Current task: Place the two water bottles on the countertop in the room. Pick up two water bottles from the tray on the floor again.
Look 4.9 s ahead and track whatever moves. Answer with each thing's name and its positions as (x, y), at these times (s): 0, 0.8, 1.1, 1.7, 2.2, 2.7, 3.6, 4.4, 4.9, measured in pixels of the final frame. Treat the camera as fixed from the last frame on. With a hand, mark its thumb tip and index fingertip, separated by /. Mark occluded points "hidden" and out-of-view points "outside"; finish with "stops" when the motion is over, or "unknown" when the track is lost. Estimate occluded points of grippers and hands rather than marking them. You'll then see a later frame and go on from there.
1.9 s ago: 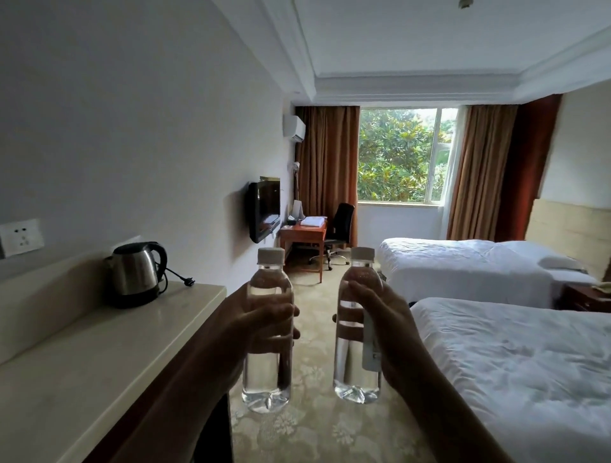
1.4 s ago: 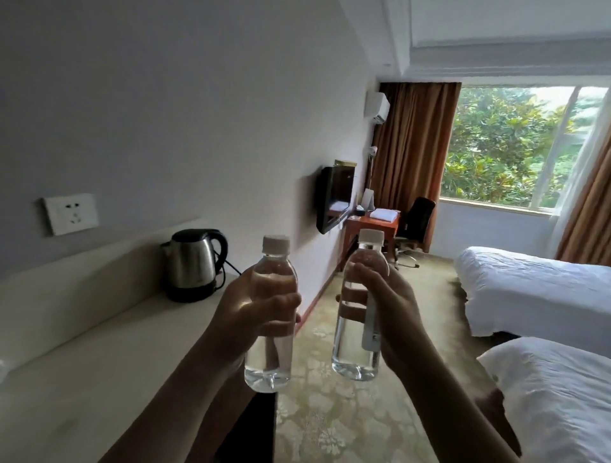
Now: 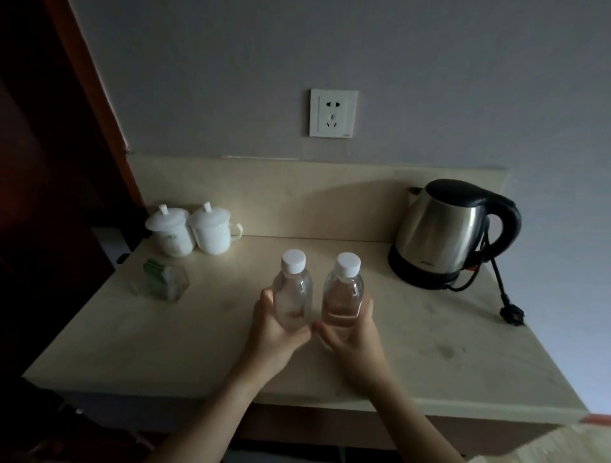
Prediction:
clear water bottle with white cap: (292, 296) (304, 232) (303, 228) (308, 222) (308, 216) (309, 215) (296, 214) hidden hidden
clear water bottle with white cap: (343, 296) (346, 239) (343, 232) (341, 224) (336, 215) (337, 215) (323, 211) hidden hidden
left hand: (312, 326)/(290, 294) (315, 261)/(303, 249) (318, 256)/(300, 242) (309, 250)/(303, 230) (311, 244)/(305, 232) (310, 244)/(303, 231) (259, 255)/(253, 252) unknown
right hand: (316, 328)/(339, 296) (333, 268)/(349, 252) (327, 260)/(350, 248) (327, 254)/(341, 249) (324, 244)/(340, 238) (324, 244)/(340, 236) (287, 251)/(297, 243) unknown

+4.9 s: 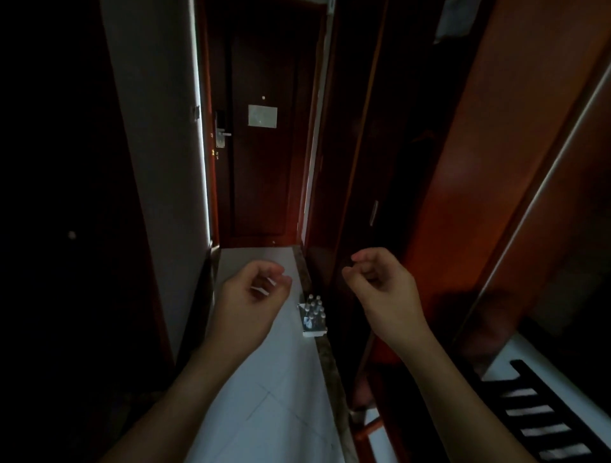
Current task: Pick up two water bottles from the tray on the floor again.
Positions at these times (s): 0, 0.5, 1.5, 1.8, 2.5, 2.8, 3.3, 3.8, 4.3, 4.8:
clear water bottle with white cap: hidden hidden (308, 322) (308, 322) (308, 322) (308, 322) (308, 322) (307, 313) (333, 238) (341, 163)
clear water bottle with white cap: hidden hidden (315, 307) (315, 307) (315, 307) (315, 307) (315, 307) (314, 307) (336, 235) (343, 160)
left hand: (285, 279)/(286, 272) (288, 197)/(290, 192) (282, 172)/(283, 165) (299, 185)/(300, 180) (318, 224)/(319, 227) (316, 257)/(318, 259) (304, 314)/(307, 309) (307, 313)/(310, 310) (332, 238)/(335, 237) (341, 160)/(346, 160)
right hand: (343, 268)/(349, 262) (317, 193)/(319, 188) (291, 166)/(294, 165) (306, 186)/(308, 182) (324, 223)/(327, 224) (320, 255)/(324, 256) (306, 316)/(316, 318) (307, 315)/(316, 314) (335, 242)/(343, 242) (345, 160)/(353, 158)

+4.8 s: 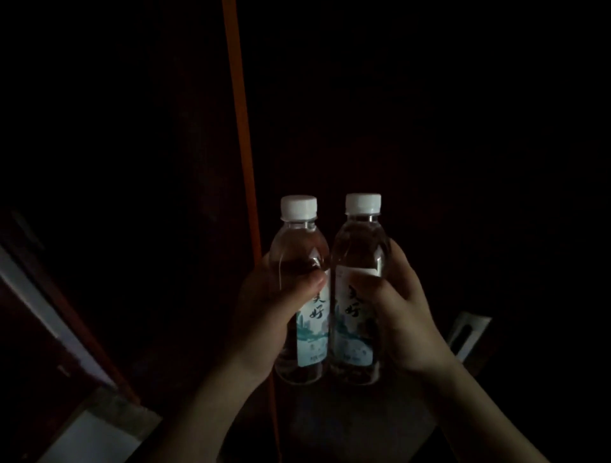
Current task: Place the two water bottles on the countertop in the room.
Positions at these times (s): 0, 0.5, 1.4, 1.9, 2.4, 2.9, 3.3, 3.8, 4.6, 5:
clear water bottle with white cap: (301, 291) (447, 130) hidden hidden hidden hidden hidden hidden hidden hidden

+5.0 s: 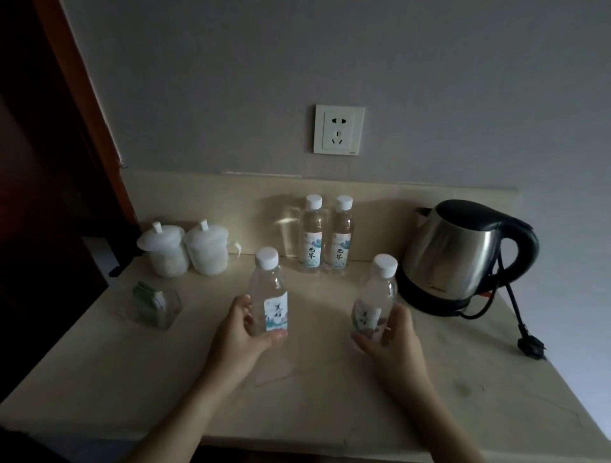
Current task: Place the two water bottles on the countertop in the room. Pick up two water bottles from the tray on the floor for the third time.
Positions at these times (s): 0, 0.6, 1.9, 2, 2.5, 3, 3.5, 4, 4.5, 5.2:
clear water bottle with white cap: (269, 298) (283, 242) (252, 232) (252, 232) hidden hidden hidden hidden hidden hidden
clear water bottle with white cap: (374, 304) (367, 242) (334, 234) (334, 234) hidden hidden hidden hidden hidden hidden
left hand: (285, 337)/(261, 309) (291, 272)/(278, 257) (89, 233)/(87, 237) outside unknown
right hand: (352, 338)/(375, 309) (356, 270)/(366, 259) (242, 207)/(243, 205) (99, 205)/(103, 202) unknown

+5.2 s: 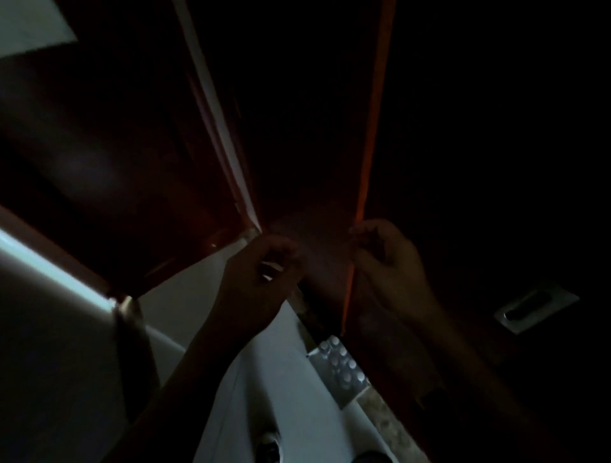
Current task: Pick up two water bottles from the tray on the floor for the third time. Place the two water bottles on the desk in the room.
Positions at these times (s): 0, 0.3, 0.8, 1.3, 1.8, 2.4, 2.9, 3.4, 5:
clear water bottle with white cap: hidden (333, 360) (333, 360) (333, 360) (332, 364) (326, 306) (295, 227) (193, 44) hidden
clear water bottle with white cap: hidden (346, 377) (346, 377) (346, 377) (343, 377) (345, 315) (350, 231) (328, 79) hidden
left hand: (298, 264)/(299, 253) (310, 272)/(308, 263) (325, 342)/(324, 332) (334, 369)/(332, 353) (338, 373)/(333, 361) (334, 316)/(332, 300) (308, 232)/(308, 214) (216, 24)/(245, 12) unknown
right hand: (345, 245)/(348, 231) (355, 268)/(357, 260) (341, 346)/(348, 343) (336, 374)/(348, 367) (335, 375)/(347, 371) (335, 317)/(343, 309) (334, 230)/(346, 217) (287, 66)/(334, 36) unknown

